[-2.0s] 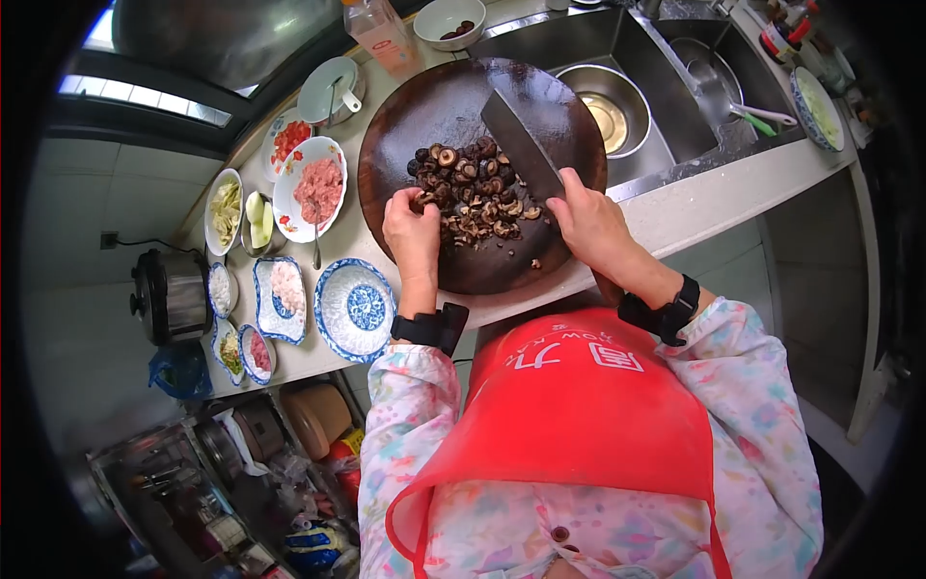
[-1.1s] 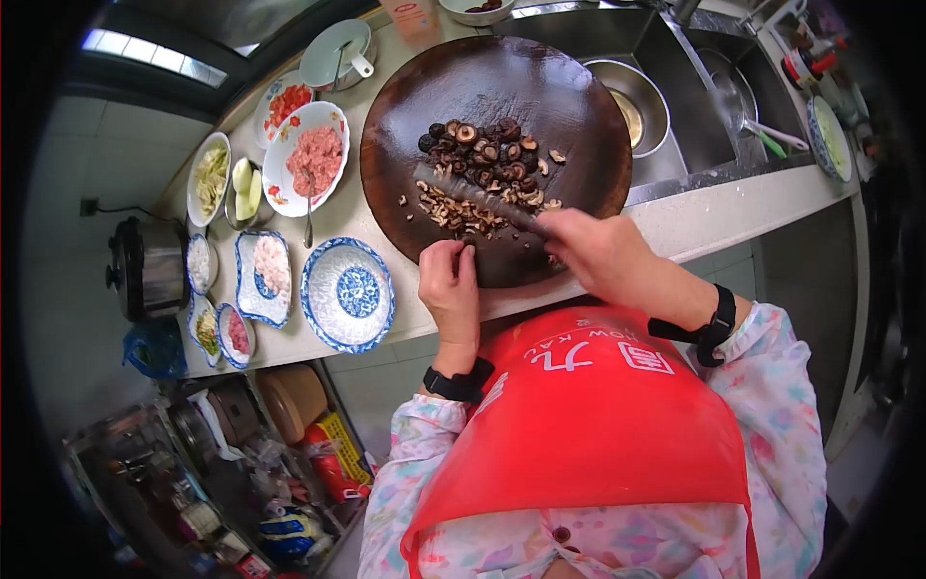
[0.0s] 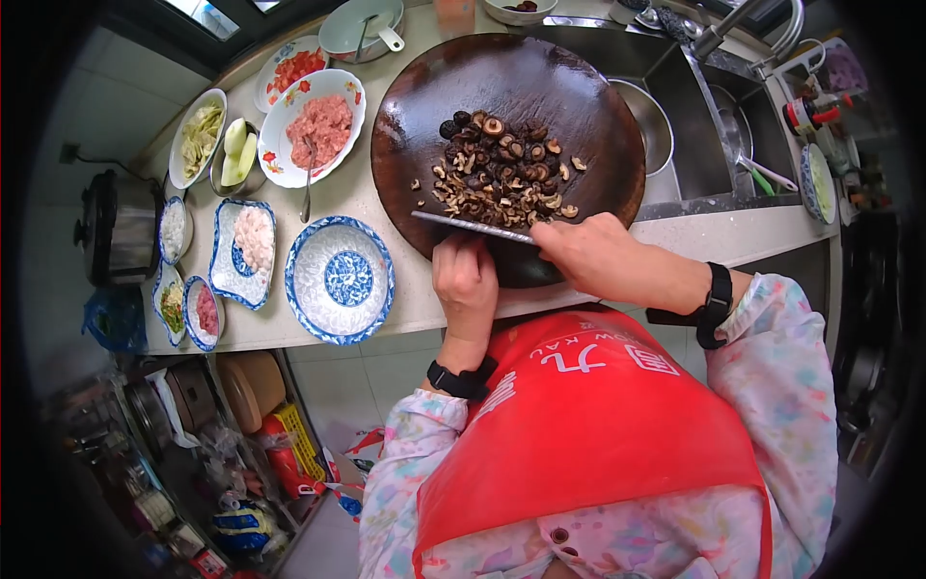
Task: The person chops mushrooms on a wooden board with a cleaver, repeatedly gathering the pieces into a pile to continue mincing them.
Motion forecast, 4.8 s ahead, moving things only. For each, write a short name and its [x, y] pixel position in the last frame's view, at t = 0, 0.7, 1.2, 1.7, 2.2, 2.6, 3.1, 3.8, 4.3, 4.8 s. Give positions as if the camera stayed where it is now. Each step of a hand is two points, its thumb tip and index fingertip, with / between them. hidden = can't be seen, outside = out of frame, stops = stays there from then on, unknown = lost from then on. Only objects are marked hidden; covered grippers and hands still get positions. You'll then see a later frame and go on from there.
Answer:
steel cleaver with wooden handle: [476, 229] [490, 241] [478, 230] [587, 144] [585, 152] [499, 236] [474, 229] [514, 192] [575, 144] [582, 135]
dark shiitake mushroom: hidden hidden hidden [464, 185] [480, 202] [485, 246] [475, 251] hidden hidden hidden
left hand: [476, 244]/[478, 240] [476, 247]/[476, 242] [473, 249]/[475, 243] [470, 188]/[460, 179] [483, 211]/[473, 196] [489, 257]/[490, 250] [487, 260]/[487, 255] [487, 223]/[486, 219] [450, 153]/[439, 136] [451, 143]/[445, 132]
right hand: [563, 259]/[550, 242] [575, 269]/[569, 256] [550, 262]/[554, 244] [613, 208]/[622, 193] [617, 220]/[618, 194] [576, 277]/[567, 257] [560, 266]/[551, 251] [575, 249]/[573, 231] [607, 210]/[614, 191] [611, 204]/[620, 190]

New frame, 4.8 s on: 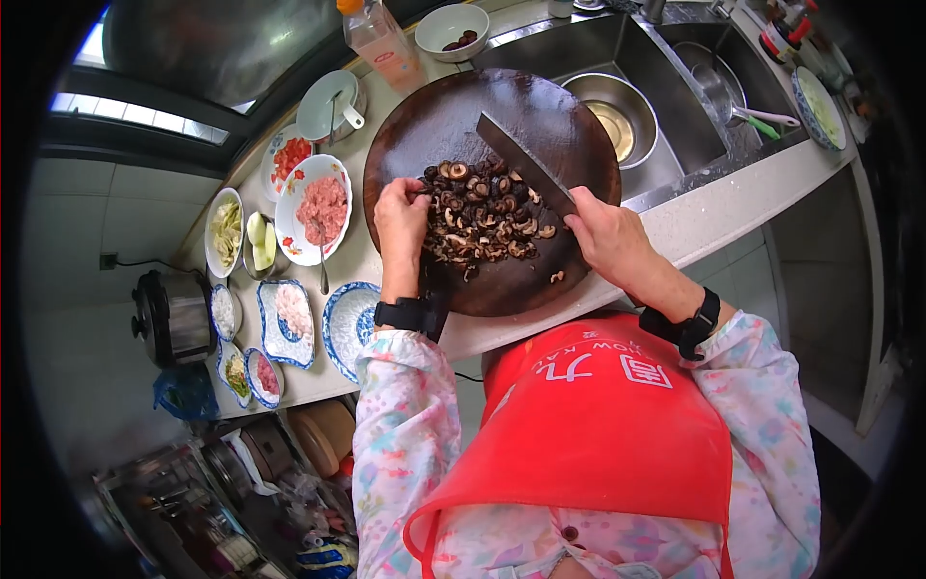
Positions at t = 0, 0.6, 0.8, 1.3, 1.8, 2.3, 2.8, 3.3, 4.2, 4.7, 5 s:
steel cleaver with wooden handle: [525, 162] [523, 166] [529, 164] [444, 268] [427, 291] [440, 297] [452, 292] [444, 292] [433, 278] [536, 128] [536, 133]
dark shiitake mushroom: [424, 184] [408, 189] [438, 264] [463, 281] hidden hidden hidden hidden hidden hidden hidden
left hand: [426, 198]/[419, 189] [418, 194]/[404, 190] [450, 265]/[432, 259] [469, 291]/[463, 287] [469, 294]/[464, 284] [460, 299]/[459, 294] [462, 292]/[461, 290] [459, 295]/[458, 294] [456, 295]/[454, 295] [459, 221]/[460, 207] [475, 210]/[479, 185]
right hand: [571, 218]/[577, 203] [571, 223]/[574, 207] [574, 222]/[577, 203] [523, 297]/[512, 281] [508, 304]/[491, 294] [518, 312]/[501, 303] [521, 304]/[512, 291] [508, 303]/[508, 289] [493, 296]/[495, 280] [573, 186]/[583, 173] [573, 186]/[583, 173]

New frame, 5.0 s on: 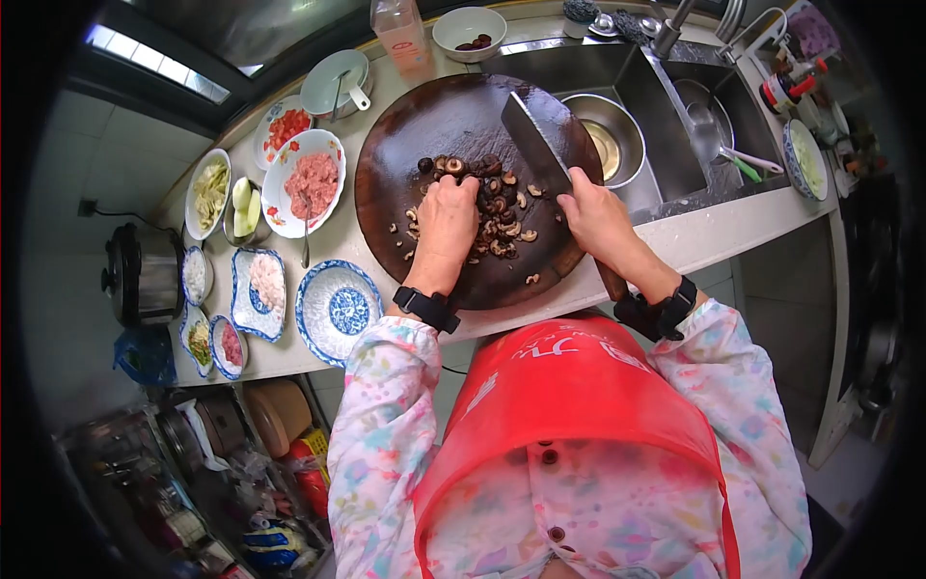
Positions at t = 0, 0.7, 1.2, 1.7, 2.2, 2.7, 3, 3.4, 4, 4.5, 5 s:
steel cleaver with wooden handle: [535, 143] [430, 251] [411, 277] [421, 231] [396, 269] [414, 276] [402, 270] [421, 273] [410, 272] [417, 269] [417, 270]
dark shiitake mushroom: [466, 177] [419, 276] [421, 277] [431, 272] hidden hidden hidden hidden hidden hidden hidden
left hand: [465, 206]/[473, 183] [427, 279]/[414, 272] [429, 282]/[424, 276] [432, 273]/[426, 267] [438, 276]/[431, 267] [435, 279]/[432, 270] [435, 275]/[432, 269] [433, 275]/[430, 266] [430, 279]/[429, 274] [427, 273]/[422, 270] [422, 277]/[421, 276]
right hand: [562, 196]/[572, 186] [487, 284]/[493, 271] [486, 295]/[475, 283] [469, 265]/[475, 251] [466, 284]/[458, 271] [486, 290]/[478, 278] [477, 280]/[466, 271] [499, 288]/[487, 276] [479, 290]/[472, 276] [495, 287]/[484, 274] [488, 291]/[483, 276]

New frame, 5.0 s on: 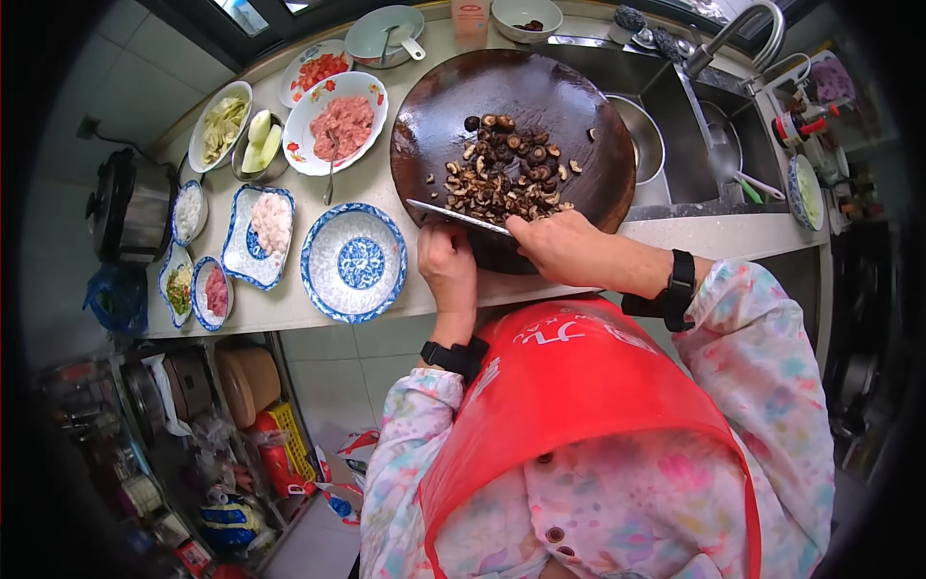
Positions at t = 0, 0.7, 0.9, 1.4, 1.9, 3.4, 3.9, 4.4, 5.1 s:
steel cleaver with wooden handle: [460, 219] [453, 216] [480, 206] [633, 139] [568, 125] [499, 185] [497, 156] [493, 158] [459, 182]
pile of shiitake mushroom pieces: [505, 171] [505, 171] [505, 171] [505, 171] [505, 171] [512, 163] [510, 147] [506, 154] [506, 154]
handful of shiitake mushrooms: hidden hidden hidden [539, 183] [525, 189] [404, 172] [476, 196] stops
left hand: [458, 231]/[457, 229] [453, 233]/[453, 231] [447, 221]/[428, 206] [534, 191]/[540, 170] [520, 203]/[531, 197] [409, 169]/[403, 153] [475, 208]/[467, 179] [490, 203]/[469, 180] [482, 200]/[480, 193]
right hand: [532, 249]/[529, 234] [512, 246]/[515, 226] [533, 247]/[541, 228] [645, 178]/[646, 177] [592, 179]/[593, 173] [549, 240]/[524, 208] [552, 205]/[532, 178] [552, 210]/[531, 183] [538, 219]/[523, 201]

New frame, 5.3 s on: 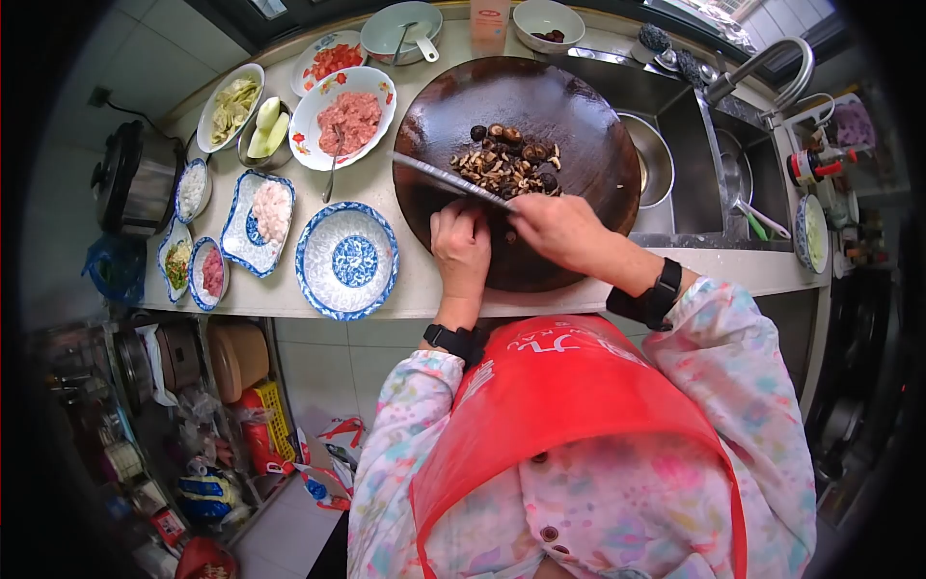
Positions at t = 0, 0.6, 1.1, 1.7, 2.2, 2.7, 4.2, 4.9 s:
steel cleaver with wooden handle: [453, 181] [450, 180] [453, 179] [461, 201] [465, 204] [467, 216] [473, 209] [464, 224]
handful of shiitake mushrooms: [470, 207] [472, 217] [472, 220] [471, 228] [469, 234] [478, 230] [478, 234] hidden
left hand: [479, 218]/[479, 211] [476, 217]/[477, 212] [479, 222]/[477, 217] [475, 239]/[471, 224] [478, 236]/[471, 225] [487, 236]/[486, 230] [483, 246]/[479, 236] [474, 247]/[479, 241]
right hand: [519, 223]/[524, 215] [516, 220]/[520, 214] [511, 218]/[520, 213] [528, 239]/[529, 234] [533, 243]/[534, 238] [546, 253]/[541, 241] [539, 255]/[536, 235] [540, 267]/[528, 248]

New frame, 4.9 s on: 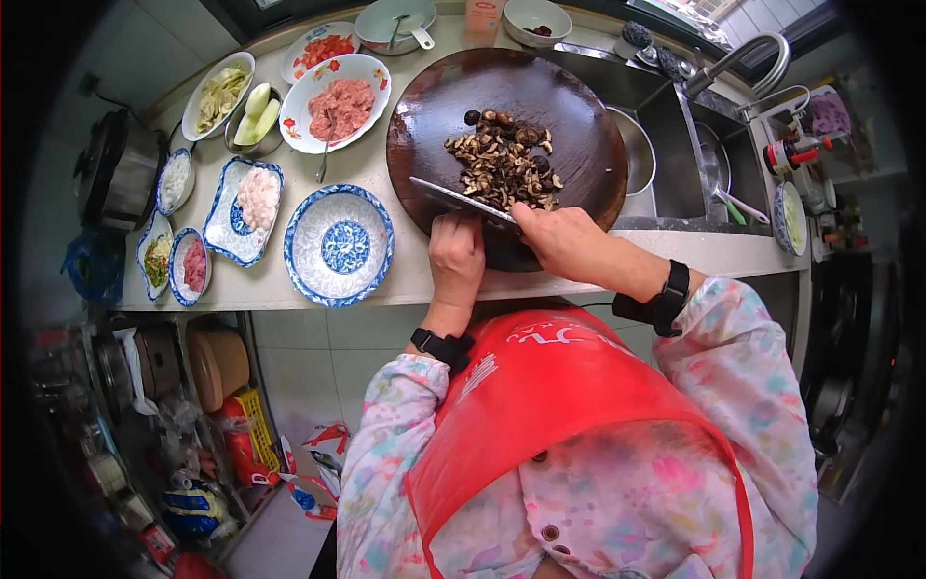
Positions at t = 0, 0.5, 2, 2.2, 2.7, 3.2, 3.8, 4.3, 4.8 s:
steel cleaver with wooden handle: [463, 201] [460, 208] [466, 183] [446, 175] [441, 170] [580, 134] [589, 143] [588, 148] [476, 147]
dark shiitake mushroom: hidden hidden hidden hidden hidden [485, 140] [495, 135] [452, 131] [441, 185]
left hand: [472, 226]/[477, 219] [473, 230]/[479, 223] [479, 208]/[479, 201] [476, 207]/[477, 201] [469, 207]/[471, 203] [487, 143]/[485, 136] [500, 147]/[492, 124] [459, 131]/[451, 124] [437, 197]/[445, 172]
right hand: [539, 243]/[527, 223] [537, 247]/[530, 230] [535, 226]/[530, 209] [509, 214]/[510, 198] [505, 216]/[504, 196] [586, 198]/[599, 186] [596, 193]/[609, 185] [597, 197]/[611, 185] [496, 214]/[507, 192]

